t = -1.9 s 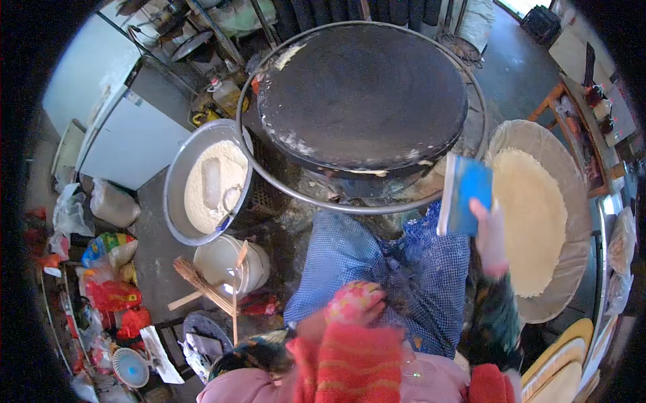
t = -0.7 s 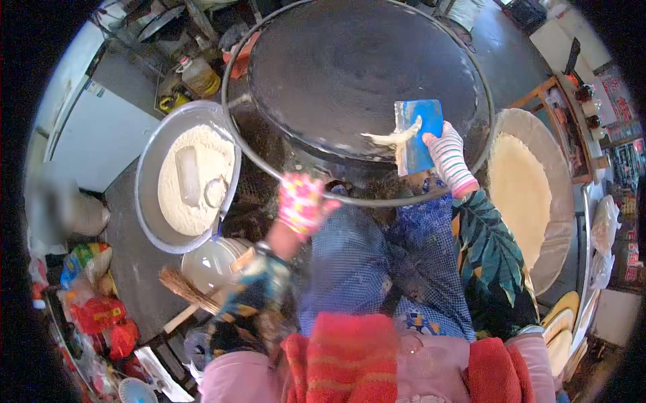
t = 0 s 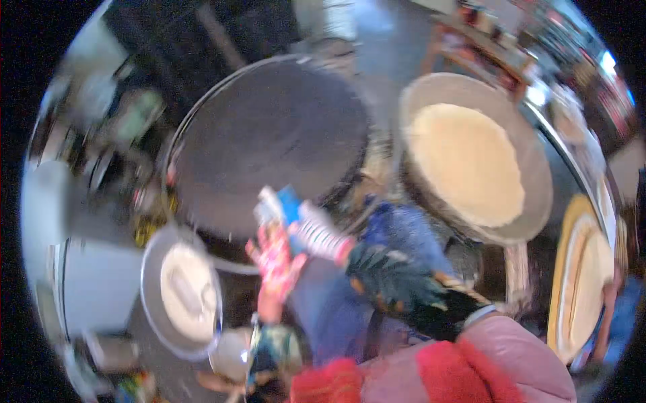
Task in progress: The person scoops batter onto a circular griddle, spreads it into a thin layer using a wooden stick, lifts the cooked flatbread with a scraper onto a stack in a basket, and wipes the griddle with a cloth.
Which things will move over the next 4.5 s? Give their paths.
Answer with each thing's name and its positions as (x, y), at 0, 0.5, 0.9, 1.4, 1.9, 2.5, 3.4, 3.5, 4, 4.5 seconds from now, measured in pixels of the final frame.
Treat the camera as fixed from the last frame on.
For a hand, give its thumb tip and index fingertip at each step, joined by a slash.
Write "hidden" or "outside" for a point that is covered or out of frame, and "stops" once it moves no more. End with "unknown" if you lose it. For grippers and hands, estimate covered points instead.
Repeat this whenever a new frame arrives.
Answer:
blue scraper: (283, 208) (494, 181) (543, 269) (513, 267) stops
long curved wooden spreader stick: (250, 343) (250, 343) (250, 343) (250, 343) (250, 343) (236, 346) (249, 352) (247, 353) (252, 353) (254, 357)
flat wooden stick: (267, 378) (267, 378) (267, 378) (267, 378) (267, 378) (265, 387) (272, 366) stops
straw brush: (236, 386) (236, 386) (236, 386) (236, 386) (236, 386) (236, 386) (253, 367) (242, 368) (248, 373) (246, 376)
strip of dough scrap: (270, 204) (508, 125) hidden hidden hidden hidden hidden hidden hidden hidden
left hand: (309, 256)/(281, 225) (476, 184)/(472, 142) (530, 151)/(528, 142) (387, 301)/(380, 294) (299, 398)/(287, 393) (294, 390)/(277, 385) (291, 381)/(266, 375) (273, 379)/(252, 374) stops
right hand: (292, 224)/(300, 216) (499, 195)/(499, 186) (532, 285)/(534, 276) (502, 276)/(514, 266) (269, 332)/(255, 327) (238, 343)/(237, 337) (250, 355)/(249, 347) (253, 356)/(249, 347) (267, 358)/(267, 348) (268, 359)/(266, 351)

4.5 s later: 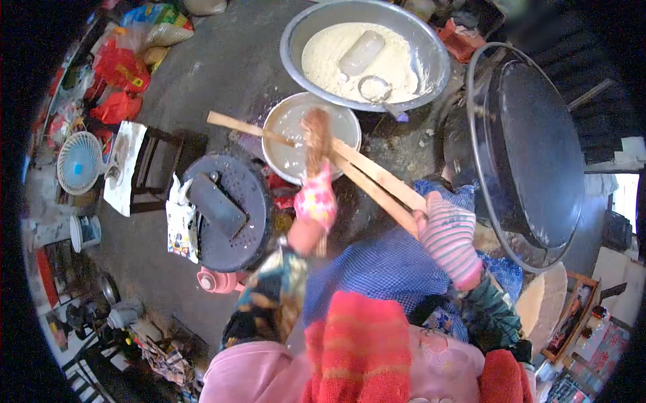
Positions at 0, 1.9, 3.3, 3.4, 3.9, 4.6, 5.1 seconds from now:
long curved wooden spreader stick: (376, 172) (550, 288) (552, 305) (558, 298) (587, 239) (540, 297) (529, 293)
straw brush: (317, 156) (278, 126) stops
metal ladle with blue handle: (381, 96) (388, 93) (422, 106) (403, 106) (361, 82) (394, 102) (416, 118)
left hand: (326, 192)/(326, 163) (402, 102)/(403, 102) (414, 124)/(414, 131) (387, 137)/(391, 126) (346, 134)/(353, 130) (502, 265)/(501, 262) (491, 273)/(488, 269)
right hand: (419, 208)/(432, 204) (518, 313)/(510, 314) (516, 320)/(511, 319) (517, 316)/(513, 317) (560, 308)/(552, 295) (511, 343)/(506, 340) (502, 337)/(500, 329)

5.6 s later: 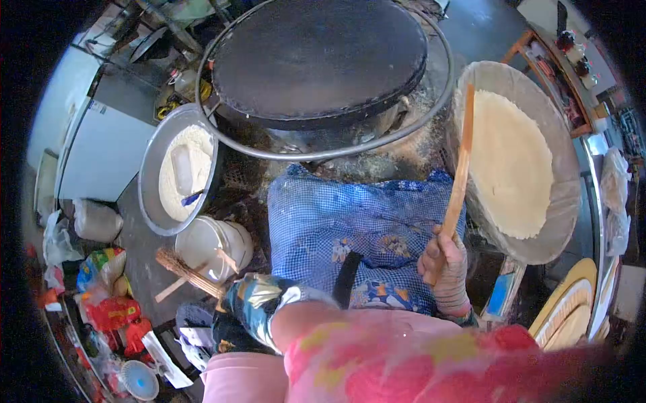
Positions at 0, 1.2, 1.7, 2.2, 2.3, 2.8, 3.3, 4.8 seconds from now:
long curved wooden spreader stick: (462, 171) (454, 147) (296, 127) (331, 117) (325, 115) (315, 63) (390, 42) (356, 87)
metal ladle with blue handle: (198, 193) (198, 193) (198, 193) (193, 184) (186, 186) (171, 204) (183, 99) (182, 193)
left hand: (367, 304)/(372, 296) (371, 341)/(388, 330) (197, 221)/(197, 214) (191, 186)/(194, 186) (187, 191)/(190, 194) (179, 243)/(183, 241) (165, 203)/(175, 182) (190, 222)/(187, 210)
right hand: (444, 233)/(436, 227) (434, 226)/(427, 224) (364, 233)/(363, 230) (360, 226)/(364, 222) (352, 224)/(356, 221) (343, 164)/(345, 163) (406, 112)/(414, 111) (408, 145)/(411, 147)

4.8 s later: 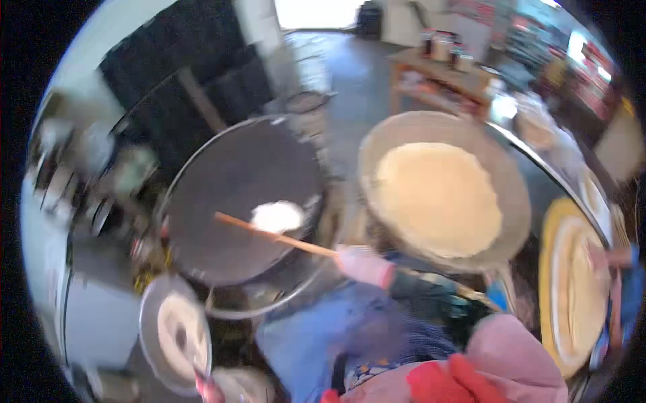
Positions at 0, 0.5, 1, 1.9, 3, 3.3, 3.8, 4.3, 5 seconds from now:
long curved wooden spreader stick: (280, 238) (255, 267) (270, 238) (292, 223) (271, 234) (268, 244) (293, 204) (293, 211) (302, 203)
metal ladle with blue handle: (190, 355) (202, 321) (207, 358) stops
left hand: (207, 377)/(200, 368) (225, 341)/(209, 328) (296, 315)/(275, 300) (290, 313)/(273, 300) (273, 322)/(252, 310) (259, 321)/(242, 312) (239, 321)/(225, 312) (286, 316)/(265, 303) (248, 316)/(237, 312)
right hand: (338, 261)/(343, 260) (317, 284)/(326, 287) (326, 264)/(333, 260) (349, 246)/(359, 243) (337, 252)/(344, 251) (334, 260)/(342, 256) (347, 228)/(354, 226) (351, 232)/(358, 229) (351, 224)/(358, 222)

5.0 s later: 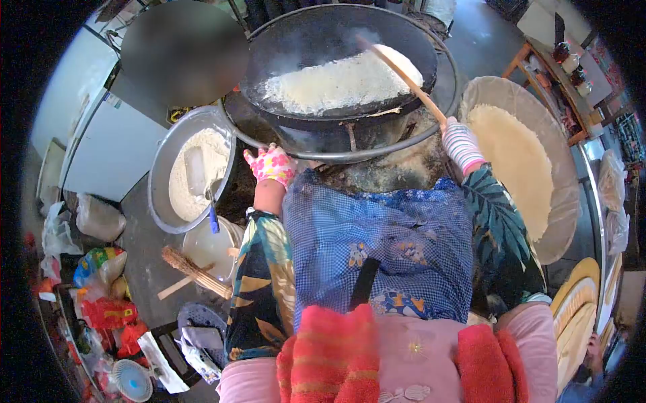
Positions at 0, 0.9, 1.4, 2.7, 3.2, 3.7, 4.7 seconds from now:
round black griddle with metal ring: (338, 62) (354, 54) (342, 57) (307, 77) (318, 73) (312, 69) (321, 62)
long curved wooden spreader stick: (407, 81) (397, 84) (397, 71) (394, 79) (410, 88) (372, 84) (368, 82)
left hand: (290, 159)/(280, 152) (334, 175)/(323, 154) (296, 168)/(283, 152) (296, 165)/(285, 152) (275, 161)/(268, 148) (342, 173)/(335, 153) (289, 161)/(280, 150)
right hand: (443, 125)/(449, 128) (438, 137)/(440, 138) (436, 119)/(438, 125) (441, 126)/(449, 131) (453, 138)/(459, 143) (434, 135)/(441, 137) (429, 132)/(435, 133)

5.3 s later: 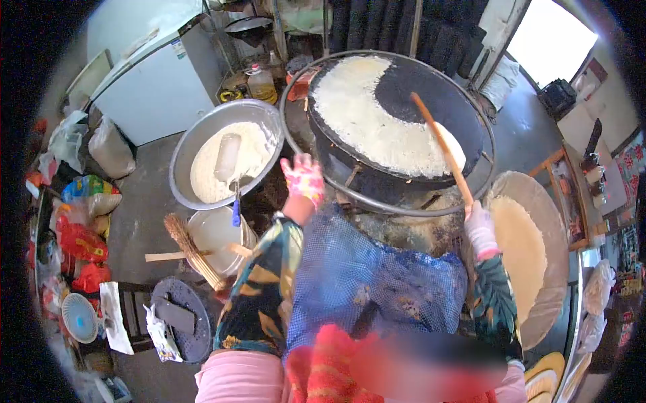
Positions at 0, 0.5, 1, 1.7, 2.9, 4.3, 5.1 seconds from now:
long curved wooden spreader stick: (446, 149) (443, 159) (450, 154) (427, 154) (439, 148) (447, 154) (446, 152)
left hand: (318, 180)/(313, 162) (361, 215)/(359, 193) (341, 198)/(337, 181) (336, 189)/(330, 176) (331, 193)/(325, 176) (331, 190)/(325, 173) (365, 219)/(360, 194)

